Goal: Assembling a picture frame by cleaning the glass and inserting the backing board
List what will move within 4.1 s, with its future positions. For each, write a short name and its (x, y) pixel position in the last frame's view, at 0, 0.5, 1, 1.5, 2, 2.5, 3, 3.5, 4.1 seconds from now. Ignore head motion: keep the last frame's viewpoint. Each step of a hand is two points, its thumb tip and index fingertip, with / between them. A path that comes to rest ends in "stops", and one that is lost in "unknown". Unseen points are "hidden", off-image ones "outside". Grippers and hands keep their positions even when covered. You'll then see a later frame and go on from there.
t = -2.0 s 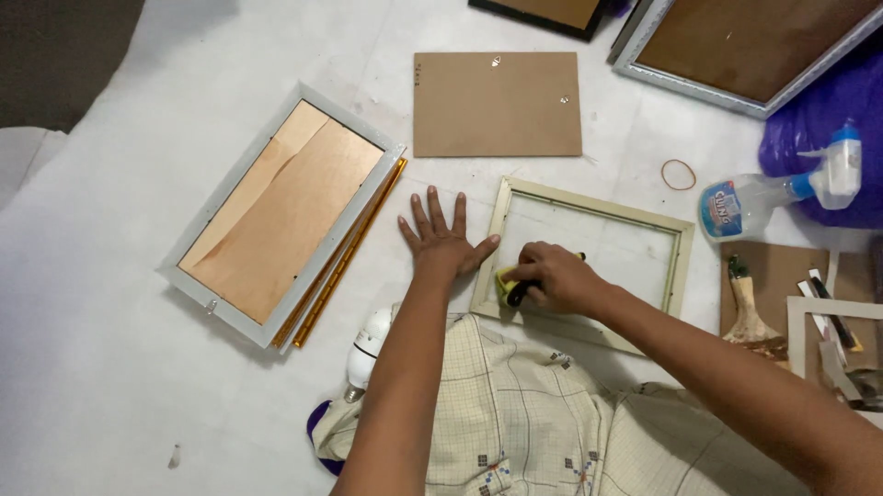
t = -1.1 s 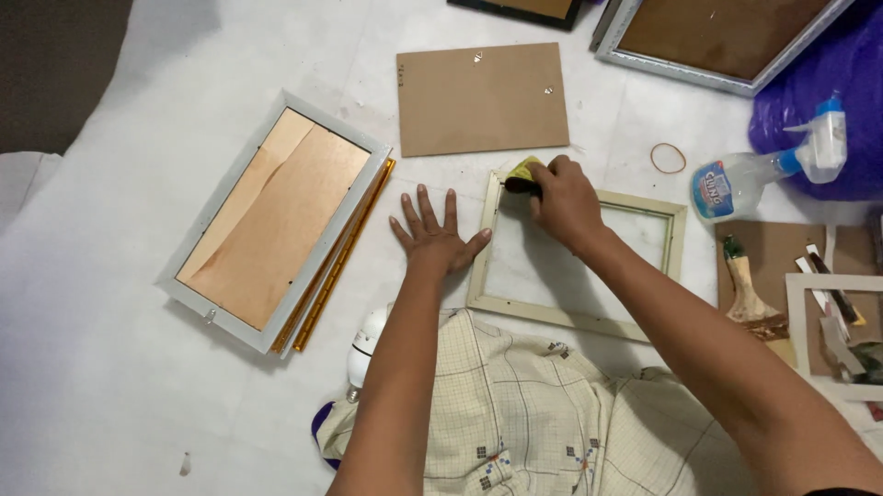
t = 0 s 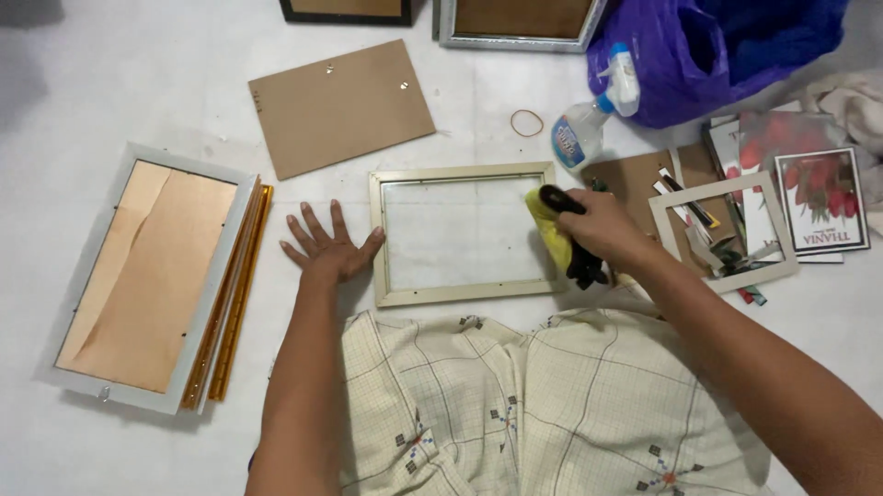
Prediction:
yellow and black cleaning cloth: (559, 234) (547, 228) (423, 235) (503, 199) (444, 216) (420, 236) (452, 257) (433, 238) (535, 226)
left hand: (379, 225)/(333, 206) (382, 226)/(331, 209) (378, 224)/(331, 207) (381, 225)/(336, 205) (382, 224)/(335, 206) (396, 249)/(334, 203) stops
right hand: (559, 225)/(552, 206) (547, 214)/(552, 207) (432, 242)/(419, 228) (510, 212)/(512, 186) (454, 238)/(451, 203) (434, 260)/(423, 224) (471, 273)/(447, 252) (452, 248)/(433, 226) (530, 216)/(534, 181)

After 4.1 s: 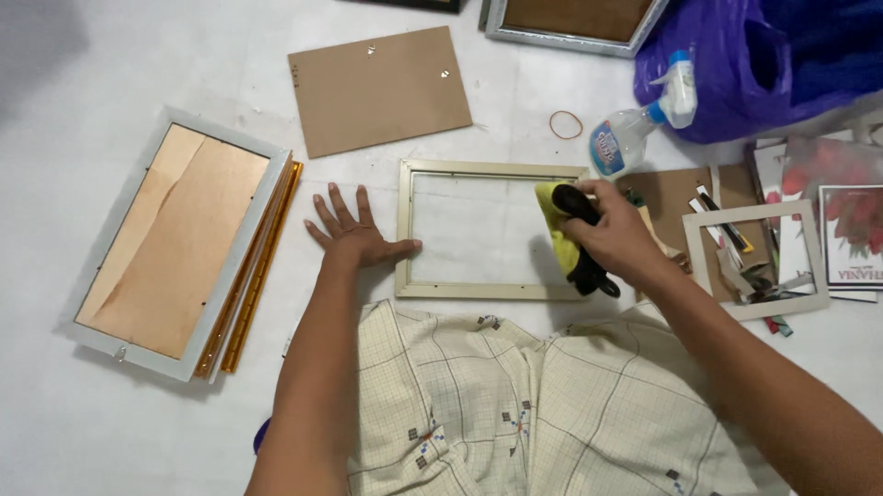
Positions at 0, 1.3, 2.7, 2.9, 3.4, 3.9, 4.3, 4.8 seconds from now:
yellow and black cleaning cloth: (568, 236) (522, 251) (543, 265) (531, 271) (518, 241) (499, 204) (505, 243) (555, 245)
left hand: (418, 242)/(358, 188) (529, 261)/(534, 248) (539, 272)/(537, 262) (524, 275)/(526, 260) (512, 242)/(510, 235) (494, 202)/(491, 195) (498, 244)/(497, 237) (547, 249)/(536, 225)
right hand: (566, 225)/(572, 188) (542, 245)/(541, 235) (688, 155)/(667, 165) (657, 161)/(627, 178) (579, 213)/(557, 214) (529, 277)/(529, 249) (541, 282)/(533, 274) (531, 235)/(546, 235)

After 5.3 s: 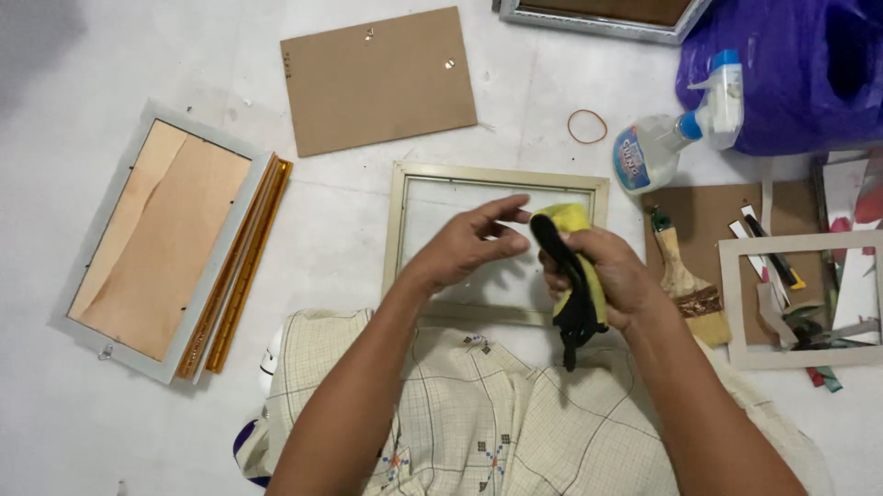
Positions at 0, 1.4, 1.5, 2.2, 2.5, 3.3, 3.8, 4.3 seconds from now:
yellow and black cleaning cloth: (570, 269) (665, 192) (671, 187) (727, 176) (726, 178) (553, 230) (456, 204) (458, 284)
left hand: (527, 247)/(526, 201) (504, 206)/(433, 167) (508, 204)/(435, 168) (606, 249)/(541, 182) (604, 272)/(565, 204) (379, 169)/(312, 137) (429, 240)/(415, 217) (430, 244)/(420, 218)
right hand: (563, 243)/(558, 242) (658, 175)/(677, 173) (666, 173)/(686, 173) (720, 164)/(742, 161) (717, 164)/(740, 161) (550, 237)/(565, 212) (466, 219)/(458, 192) (467, 299)/(468, 279)

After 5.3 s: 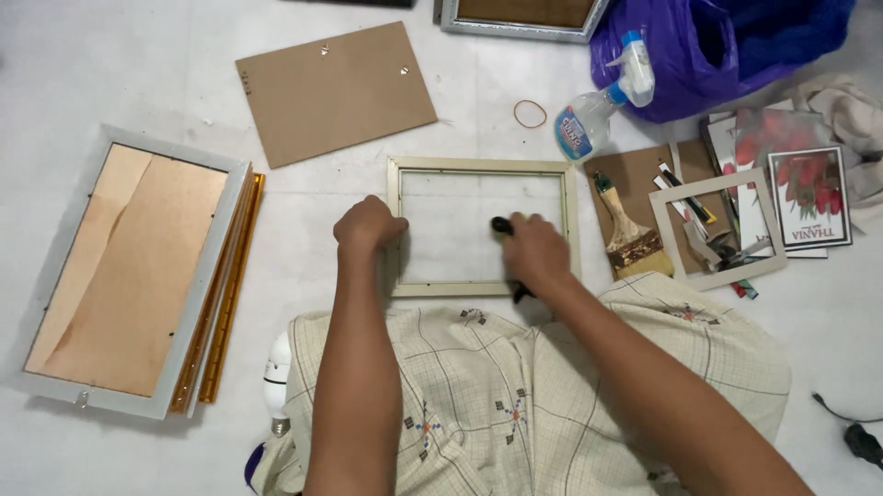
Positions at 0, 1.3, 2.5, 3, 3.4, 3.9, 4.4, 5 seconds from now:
yellow and black cleaning cloth: (506, 234) (416, 195) (488, 261) (487, 264) (500, 211) (498, 204) (497, 208) (501, 242)
left hand: (402, 224)/(377, 220) (394, 210)/(380, 193) (395, 213)/(377, 192) (393, 213)/(375, 193) (395, 220)/(378, 199) (506, 194)/(492, 192) (513, 207)/(510, 187) (526, 254)/(514, 217)
right hand: (506, 244)/(512, 232) (416, 210)/(409, 194) (490, 265)/(482, 267) (503, 281)/(486, 270) (509, 230)/(504, 215) (503, 191)/(498, 189) (539, 194)/(543, 186) (661, 164)/(658, 162)

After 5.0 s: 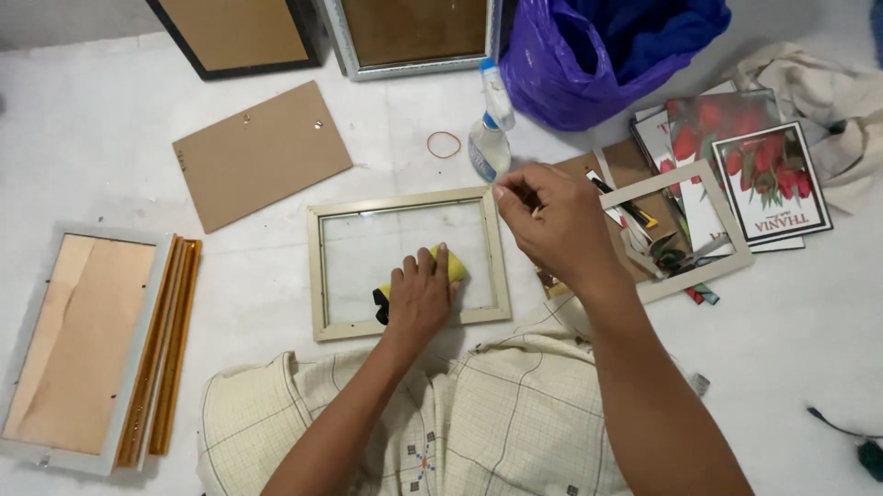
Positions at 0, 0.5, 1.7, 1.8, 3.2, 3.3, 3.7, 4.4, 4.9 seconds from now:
yellow and black cleaning cloth: (430, 276) (422, 243) (450, 280) (452, 293) (380, 230) (385, 223) (381, 298) (340, 260) (341, 291)
left hand: (458, 284)/(443, 248) (457, 233)/(456, 221) (451, 288)/(457, 278) (450, 303)/(457, 294) (387, 227)/(389, 225) (388, 223)/(389, 217) (380, 302)/(380, 299) (335, 263)/(335, 259) (335, 298)/(338, 293)
right hand: (499, 195)/(499, 192) (523, 180)/(517, 186) (523, 178)/(519, 183) (520, 181)/(515, 186) (447, 278)/(431, 242) (446, 277)/(431, 243) (447, 283)/(430, 246) (443, 281)/(430, 244) (440, 280)/(428, 243)

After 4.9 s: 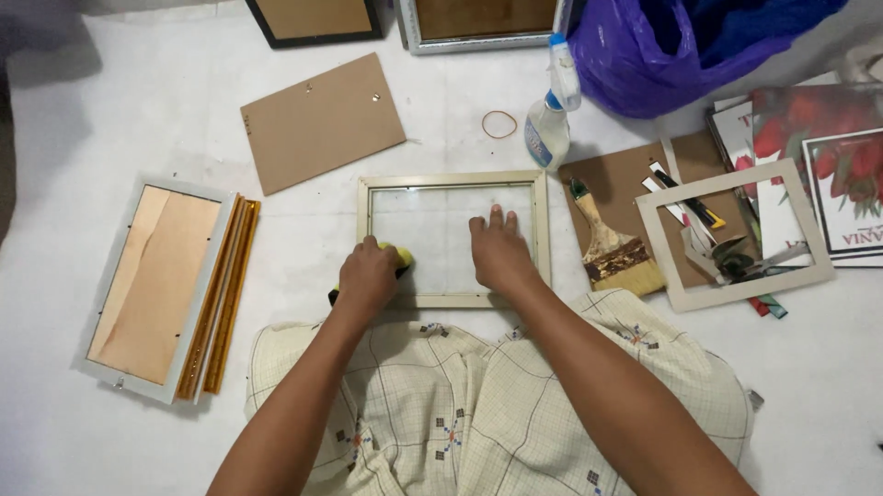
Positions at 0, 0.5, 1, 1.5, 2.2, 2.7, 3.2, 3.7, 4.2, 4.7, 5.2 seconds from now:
yellow and black cleaning cloth: (395, 260) (409, 216) (449, 274) (466, 204) (474, 239) (474, 253) (522, 236) (504, 263) (497, 224) (456, 213) hidden
left hand: (389, 266)/(392, 263) (407, 216)/(405, 214) (447, 280)/(445, 274) (470, 211)/(464, 207) (481, 264)/(482, 243) (505, 279)/(502, 268) (496, 293)/(504, 236) (434, 300)/(440, 287) (477, 267)/(480, 266) (449, 235)/(447, 211) (471, 285)/(465, 272)
right hand: (492, 260)/(484, 223) (493, 258)/(490, 223) (492, 260)/(488, 221) (488, 243)/(490, 218) (469, 295)/(491, 301) (481, 283)/(487, 253) (477, 281)/(480, 269) (480, 260)/(485, 257) (468, 257)/(478, 242) (464, 265)/(469, 261) (479, 263)/(478, 242)

